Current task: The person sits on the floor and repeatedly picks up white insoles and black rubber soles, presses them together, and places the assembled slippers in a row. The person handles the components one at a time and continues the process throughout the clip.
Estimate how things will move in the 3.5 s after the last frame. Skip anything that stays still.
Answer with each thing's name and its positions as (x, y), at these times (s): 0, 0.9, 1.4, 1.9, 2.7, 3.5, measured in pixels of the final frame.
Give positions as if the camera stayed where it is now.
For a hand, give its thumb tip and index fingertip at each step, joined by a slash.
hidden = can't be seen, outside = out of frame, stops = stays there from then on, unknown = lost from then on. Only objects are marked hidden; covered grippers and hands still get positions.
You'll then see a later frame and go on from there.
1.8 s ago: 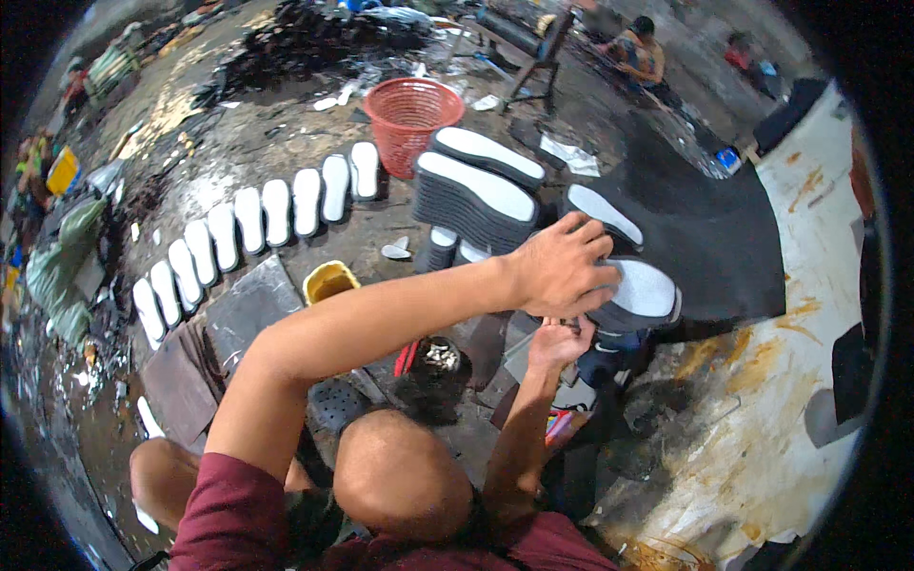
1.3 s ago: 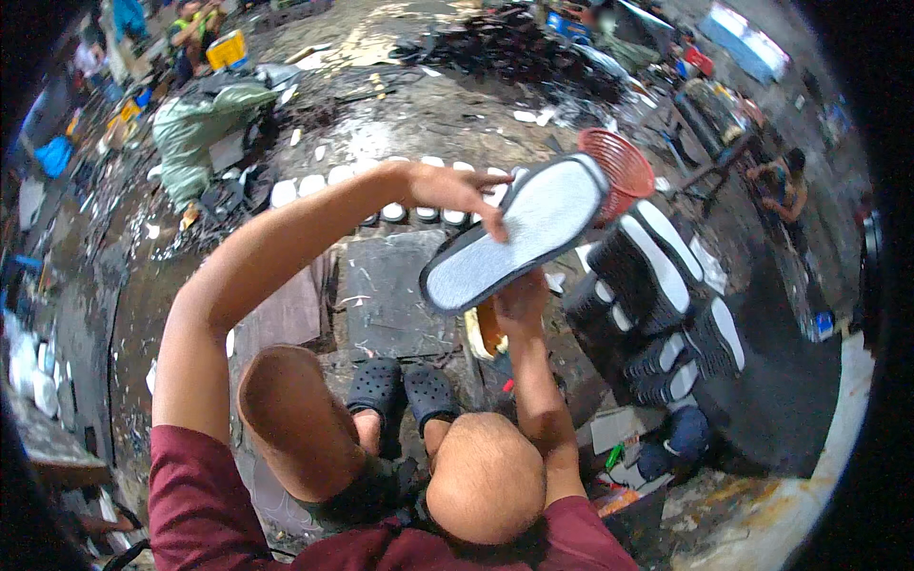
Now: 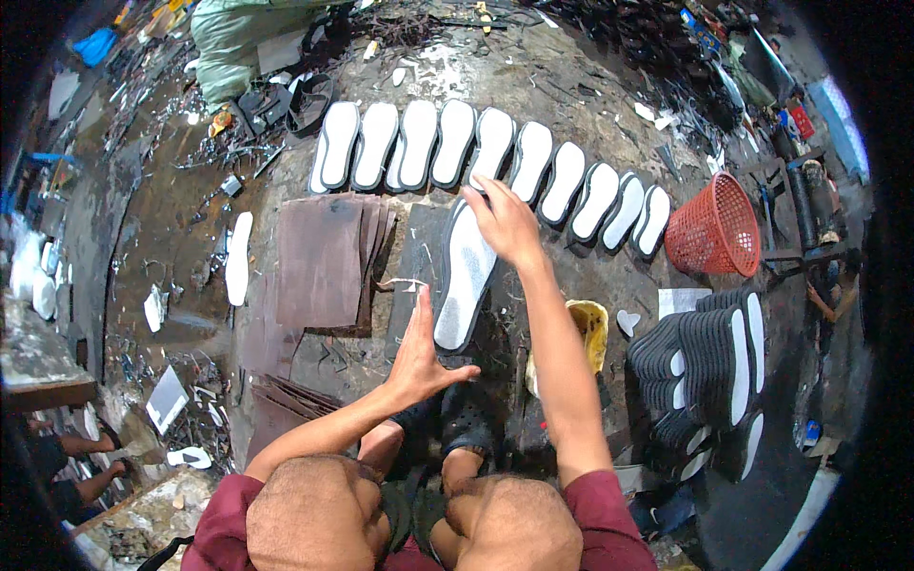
flat black glue scraper: hidden (578, 400) (613, 323) (483, 204) (454, 232) (426, 342)
left hand: (472, 369)/(412, 285) (447, 353)/(410, 290) (435, 356)/(400, 299) (460, 344)/(449, 319) (464, 339)/(452, 309) (462, 212)/(472, 189)
right hand: (471, 197)/(481, 181) (581, 413)/(589, 410) (622, 336)/(634, 320) (492, 217)/(498, 199) (484, 236)/(465, 224) (470, 355)/(453, 336)

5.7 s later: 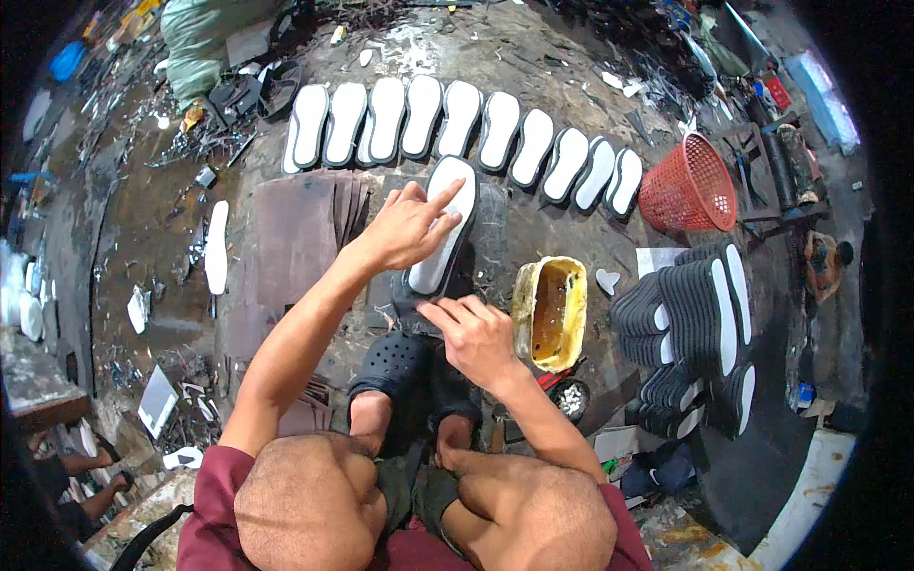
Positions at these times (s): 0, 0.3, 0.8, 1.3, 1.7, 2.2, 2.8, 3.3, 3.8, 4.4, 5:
black sole with white insole: (444, 228) (436, 222) (301, 120) (284, 123) (303, 122) stops
flat black glue scraper: (417, 307) (563, 268) (566, 256) (608, 271) (548, 291) (592, 370) (460, 194) (388, 226) (403, 242) (442, 218) (457, 205)
left hand: (455, 220)/(457, 179) (429, 278)/(394, 207) (319, 163)/(260, 133) (295, 154)/(266, 137) (443, 298)/(432, 234) (443, 303)/(431, 236) (430, 303)/(415, 269) (432, 302)/(419, 270) (447, 196)/(450, 161) (413, 275)/(370, 215) (431, 299)/(389, 235)
right hand: (450, 322)/(433, 301) (563, 287)/(577, 263) (569, 272)/(584, 253) (610, 288)/(628, 274) (549, 308)/(561, 291) (610, 382)/(612, 363) (467, 191)/(479, 172) (420, 217)/(395, 217) (434, 250)/(419, 243) (471, 228)/(447, 207) (492, 212)/(466, 203)

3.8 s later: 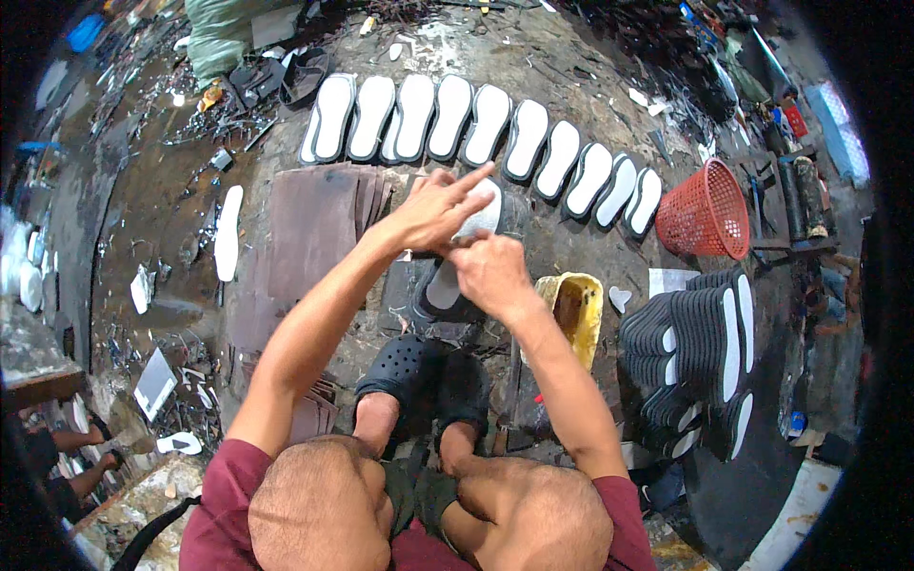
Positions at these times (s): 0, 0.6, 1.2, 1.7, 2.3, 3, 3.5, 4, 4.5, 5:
black sole with white insole: (466, 243) (466, 243) (466, 243) (466, 243) (466, 243) (458, 227) (378, 113) stops
flat black glue scraper: (437, 253) (482, 235) (493, 221) (495, 200) (437, 296) (598, 271) (587, 272) (486, 174) (478, 187) (432, 274)
left hand: (487, 212)/(491, 175) (444, 286)/(408, 223) (458, 311)/(424, 244) (458, 306)/(414, 241) (479, 236)/(481, 192) (452, 290)/(408, 213) (384, 160)/(357, 115) (449, 314)/(441, 288) (458, 313)/(450, 286) (498, 220)/(497, 194)
right hand: (467, 263)/(453, 255) (508, 247)/(489, 224) (527, 231)/(502, 219) (506, 229)/(497, 200) (460, 312)/(442, 298) (597, 290)/(610, 267) (588, 284)/(600, 269) (497, 185)/(497, 173) (495, 197)/(478, 183) (449, 289)/(440, 279)

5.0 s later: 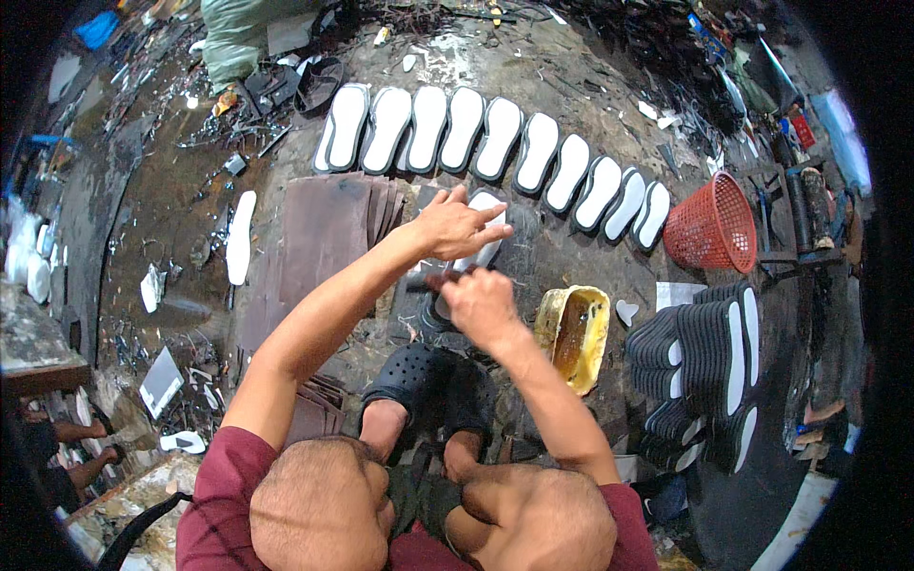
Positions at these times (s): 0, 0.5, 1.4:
flat black glue scraper: (436, 283) (492, 229) (481, 233)
left hand: (502, 230)/(501, 204) (452, 299)/(423, 238) (461, 312)/(424, 246)
right hand: (452, 299)/(443, 288) (527, 254)/(505, 224) (493, 260)/(492, 232)

